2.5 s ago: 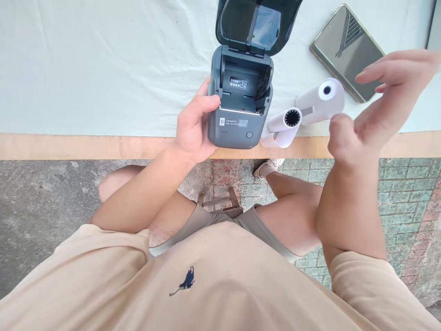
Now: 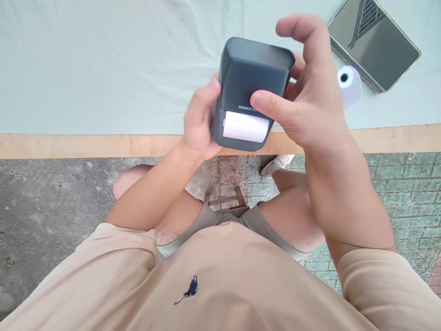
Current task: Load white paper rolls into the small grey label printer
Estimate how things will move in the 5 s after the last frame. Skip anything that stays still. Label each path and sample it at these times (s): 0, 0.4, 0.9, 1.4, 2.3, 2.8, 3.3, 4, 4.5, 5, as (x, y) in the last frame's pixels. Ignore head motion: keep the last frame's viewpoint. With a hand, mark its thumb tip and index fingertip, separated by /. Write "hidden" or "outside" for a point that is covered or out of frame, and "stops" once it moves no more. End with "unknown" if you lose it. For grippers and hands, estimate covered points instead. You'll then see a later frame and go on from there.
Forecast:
small grey label printer: (252, 95) (252, 93) (252, 99) (246, 90) (244, 89) (245, 88) (244, 91) (245, 95) (246, 92) (252, 98)
white paper roll with wide black core: (246, 126) (244, 122) (261, 104) (395, 30) (293, 97) stops
white paper roll with narrow core: (348, 85) (348, 85) (348, 85) (348, 85) (348, 85) (336, 76) (309, 80) (257, 87) (243, 100) hidden
left hand: (219, 86)/(234, 78) (220, 85)/(235, 91) (220, 83)/(257, 71) (221, 85)/(246, 76) (217, 84)/(244, 74) (215, 85)/(237, 78) (228, 91)/(240, 72) (228, 93)/(238, 71) (235, 104)/(239, 71) unknown
right hand: (256, 101)/(275, 39) (266, 123)/(271, 41) (271, 105)/(265, 84) outside (325, 94)/(355, 30) (323, 91)/(334, 68) unknown

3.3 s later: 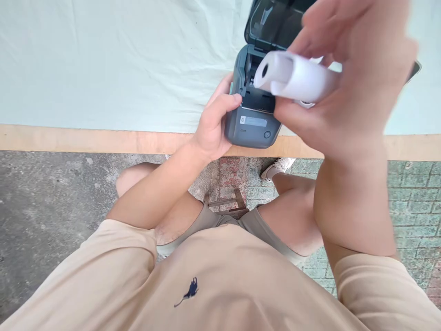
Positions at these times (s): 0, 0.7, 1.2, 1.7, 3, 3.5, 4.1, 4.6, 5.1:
small grey label printer: (256, 94) (257, 97) (258, 94) (266, 100) (260, 95) (266, 105) (261, 95) stops
white paper roll with narrow core: (320, 86) (272, 90) (257, 102) hidden (262, 92) (272, 113) (397, 68) (342, 92) (342, 92)
left hand: (240, 93)/(254, 75) (240, 95)/(253, 75) (247, 106)/(252, 74) unknown

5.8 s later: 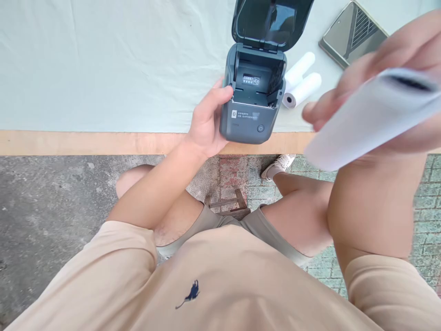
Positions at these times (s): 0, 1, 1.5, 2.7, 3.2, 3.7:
small grey label printer: (254, 91) (251, 92) (260, 96) (251, 93) (255, 101) (253, 93)
white paper roll with wide black core: hidden (249, 92) (254, 127) (252, 93) (265, 110) (400, 53)
left hand: (232, 85)/(251, 74) (233, 88)/(251, 78) (243, 102)/(256, 73) (219, 74)/(260, 64) (231, 85)/(264, 83) (221, 75)/(255, 76)
right hand: (330, 144)/(333, 86) (265, 112)/(266, 101) unknown

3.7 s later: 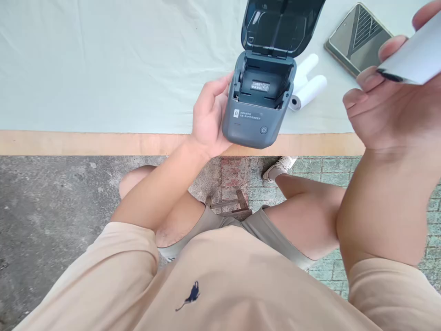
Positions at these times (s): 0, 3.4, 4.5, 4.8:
white paper roll with wide black core: (413, 57) hidden (363, 97) (363, 97)
white paper roll with narrow core: (308, 93) (303, 90) (350, 57) (325, 73)
right hand: outside/(399, 13) (302, 121)/(296, 58) (353, 99)/(374, 22) (323, 104)/(322, 50)

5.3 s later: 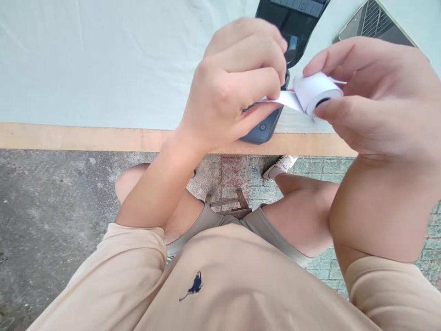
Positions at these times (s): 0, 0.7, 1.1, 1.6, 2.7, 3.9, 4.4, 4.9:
small grey label printer: (265, 110) (265, 110) (265, 110) (265, 110) (260, 98) (275, 58) stops
white paper roll with narrow core: (317, 92) (300, 66) (292, 62) (279, 73) (260, 115) (274, 109) (273, 104) (267, 99)
left hand: (277, 98)/(272, 106) (279, 66)/(263, 91) (262, 95)/(256, 95) (248, 121)/(236, 144) (248, 53)/(231, 101) (228, 56)/(268, 56) (230, 53)/(261, 56) (232, 54)/(255, 60)
right hand: (315, 108)/(304, 76) (291, 96)/(285, 72) (299, 74)/(296, 47) (281, 78)/(272, 61) (275, 84)/(274, 64) unknown

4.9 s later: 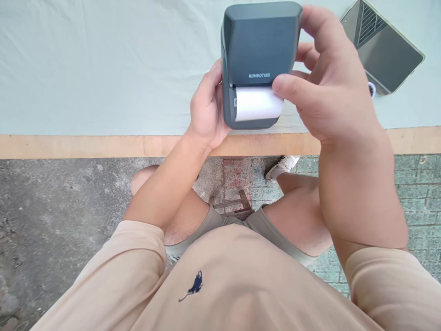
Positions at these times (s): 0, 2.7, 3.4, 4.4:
small grey label printer: (258, 66) (261, 81) (260, 78) (264, 87)
white paper roll with wide black core: (371, 89) hidden (266, 108) (269, 90)
white paper roll with narrow core: (258, 103) (333, 74) stops
left hand: (223, 64)/(246, 68) (241, 67)/(270, 70) (245, 79)/(250, 77) (257, 102)/(263, 72)

